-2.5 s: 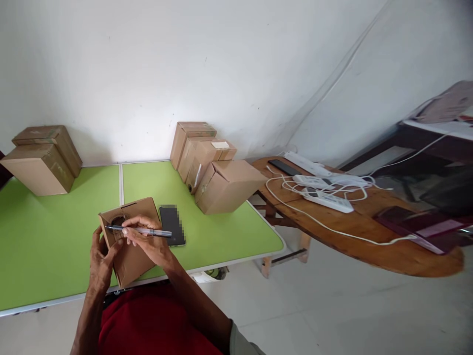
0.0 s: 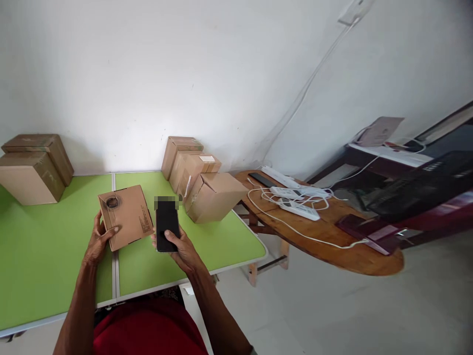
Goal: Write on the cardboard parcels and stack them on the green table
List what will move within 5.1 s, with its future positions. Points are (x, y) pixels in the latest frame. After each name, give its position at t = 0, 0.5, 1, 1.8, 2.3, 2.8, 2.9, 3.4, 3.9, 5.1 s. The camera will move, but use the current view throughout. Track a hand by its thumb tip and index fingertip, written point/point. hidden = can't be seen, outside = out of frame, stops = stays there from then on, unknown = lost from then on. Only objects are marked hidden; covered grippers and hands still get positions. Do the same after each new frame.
small cardboard box with white label: (126, 217) (131, 215) (136, 213) (109, 211) (116, 212) (174, 224) (195, 228) (221, 225) (222, 206) (229, 215)
black smartphone: (167, 225) (114, 228) (121, 231) (146, 215) (144, 208) stops
right hand: (163, 231)/(162, 225) (109, 242)/(114, 223) (118, 244)/(119, 228) (145, 214)/(150, 210) (125, 222)/(138, 206) (179, 235)/(171, 223) (206, 238)/(195, 227) (231, 241)/(230, 229) unknown

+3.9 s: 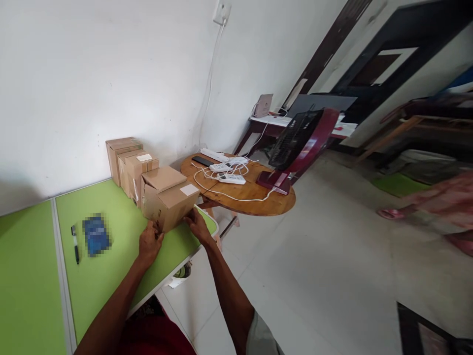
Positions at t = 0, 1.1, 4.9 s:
plain brown cardboard box: hidden outside (29, 302)
left hand: (164, 230)/(160, 226) outside unknown

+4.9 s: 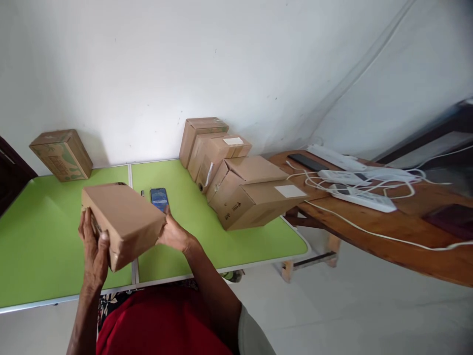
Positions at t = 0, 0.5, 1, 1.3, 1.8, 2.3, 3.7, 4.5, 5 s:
plain brown cardboard box: (123, 222) (134, 228) (123, 234) (124, 232) (124, 232) (126, 231) (106, 239) stops
black and silver marker pen: (143, 193) hidden hidden hidden hidden hidden (133, 209) (158, 205) (147, 211)
right hand: (161, 203)/(138, 219) (161, 230)/(150, 211) (139, 263)/(151, 215) (147, 223)/(148, 198) (131, 210)/(139, 184) (137, 205)/(138, 188) (138, 202)/(134, 205) (150, 207)/(146, 208) (135, 216)/(137, 189)

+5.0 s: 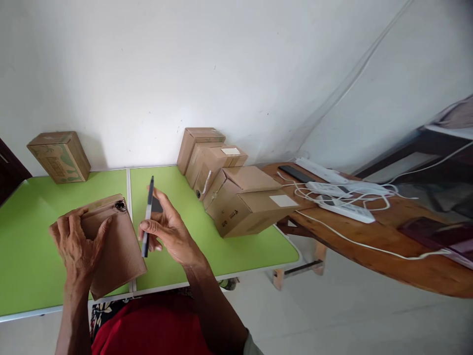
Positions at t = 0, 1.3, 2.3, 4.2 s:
black and silver marker pen: (149, 216) (157, 222) (161, 214) hidden
right hand: (140, 221)/(140, 194) (139, 211)/(134, 213) (142, 208)/(137, 212) (148, 218)/(160, 207)

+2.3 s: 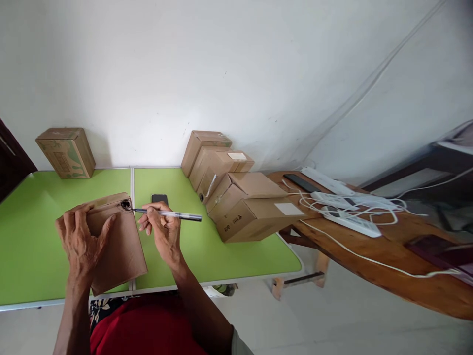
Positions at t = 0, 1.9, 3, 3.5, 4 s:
plain brown cardboard box: (109, 243) hidden (117, 243) (118, 240) (117, 237)
black smartphone: (160, 202) (159, 203) (155, 214) (164, 216) (172, 213)
right hand: (148, 205)/(142, 210) (150, 217)/(163, 207) (158, 237)/(151, 219) (167, 230)/(156, 215) (169, 208)/(170, 214)

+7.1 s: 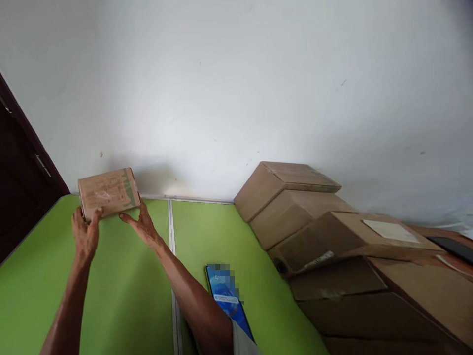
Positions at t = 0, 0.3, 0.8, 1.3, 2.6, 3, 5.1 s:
cardboard box with green coconut print: (109, 193) (113, 285) hidden hidden hidden hidden hidden
left hand: (98, 207)/(88, 207) (92, 289)/(65, 261) outside outside/(71, 335) outside/(72, 338) outside/(97, 350) outside/(86, 272)
right hand: (119, 215)/(135, 193) (127, 274)/(134, 235) (189, 317)/(167, 305) outside/(167, 303) outside/(145, 274) outside/(179, 280) outside/(175, 269)

